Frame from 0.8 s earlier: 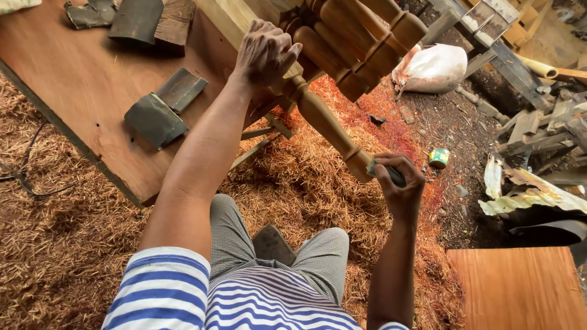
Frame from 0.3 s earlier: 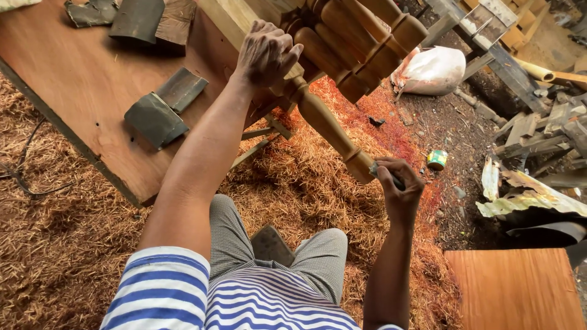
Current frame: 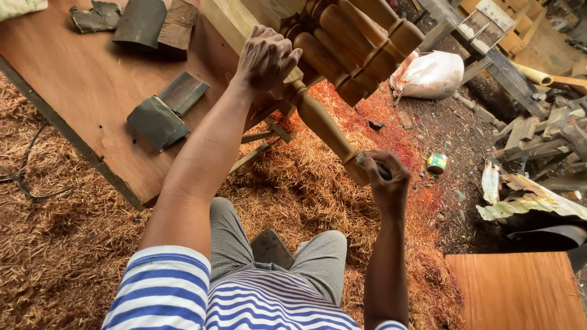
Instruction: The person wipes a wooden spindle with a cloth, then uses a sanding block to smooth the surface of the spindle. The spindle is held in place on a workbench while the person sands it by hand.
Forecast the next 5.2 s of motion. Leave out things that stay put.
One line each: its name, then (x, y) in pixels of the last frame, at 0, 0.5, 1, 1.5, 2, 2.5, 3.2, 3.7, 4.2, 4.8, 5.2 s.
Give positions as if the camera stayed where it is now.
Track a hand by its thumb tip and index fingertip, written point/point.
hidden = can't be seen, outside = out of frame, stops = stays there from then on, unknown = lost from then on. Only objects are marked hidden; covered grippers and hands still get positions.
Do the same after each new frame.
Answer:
small folded dark sandpaper pad: (375, 166) (376, 164) (375, 163) (375, 163) (367, 169) (380, 153) (384, 149) (377, 143) (383, 145) (383, 155) (377, 150)
right hand: (370, 161)/(368, 159) (370, 157)/(368, 156) (368, 157)/(367, 155) (364, 157)/(365, 155) (355, 163)/(364, 161) (376, 141)/(377, 141) (373, 142)/(375, 141) (375, 140)/(375, 140) (376, 139)/(378, 139) (377, 133)/(369, 136) (368, 143)/(372, 147)

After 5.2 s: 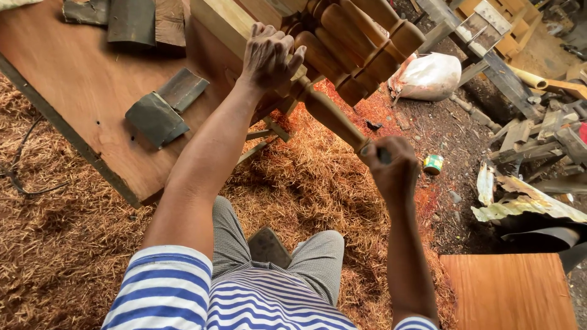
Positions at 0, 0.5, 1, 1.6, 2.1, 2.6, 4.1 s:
small folded dark sandpaper pad: (380, 154) (383, 139) (385, 155) (378, 157) (388, 176) (395, 168) (377, 164)
right hand: (371, 146)/(374, 151) (381, 133)/(383, 134) (383, 140)/(380, 141) (383, 152)/(382, 153) (398, 168)/(396, 171) (405, 158)/(402, 160) (370, 154)/(370, 154)

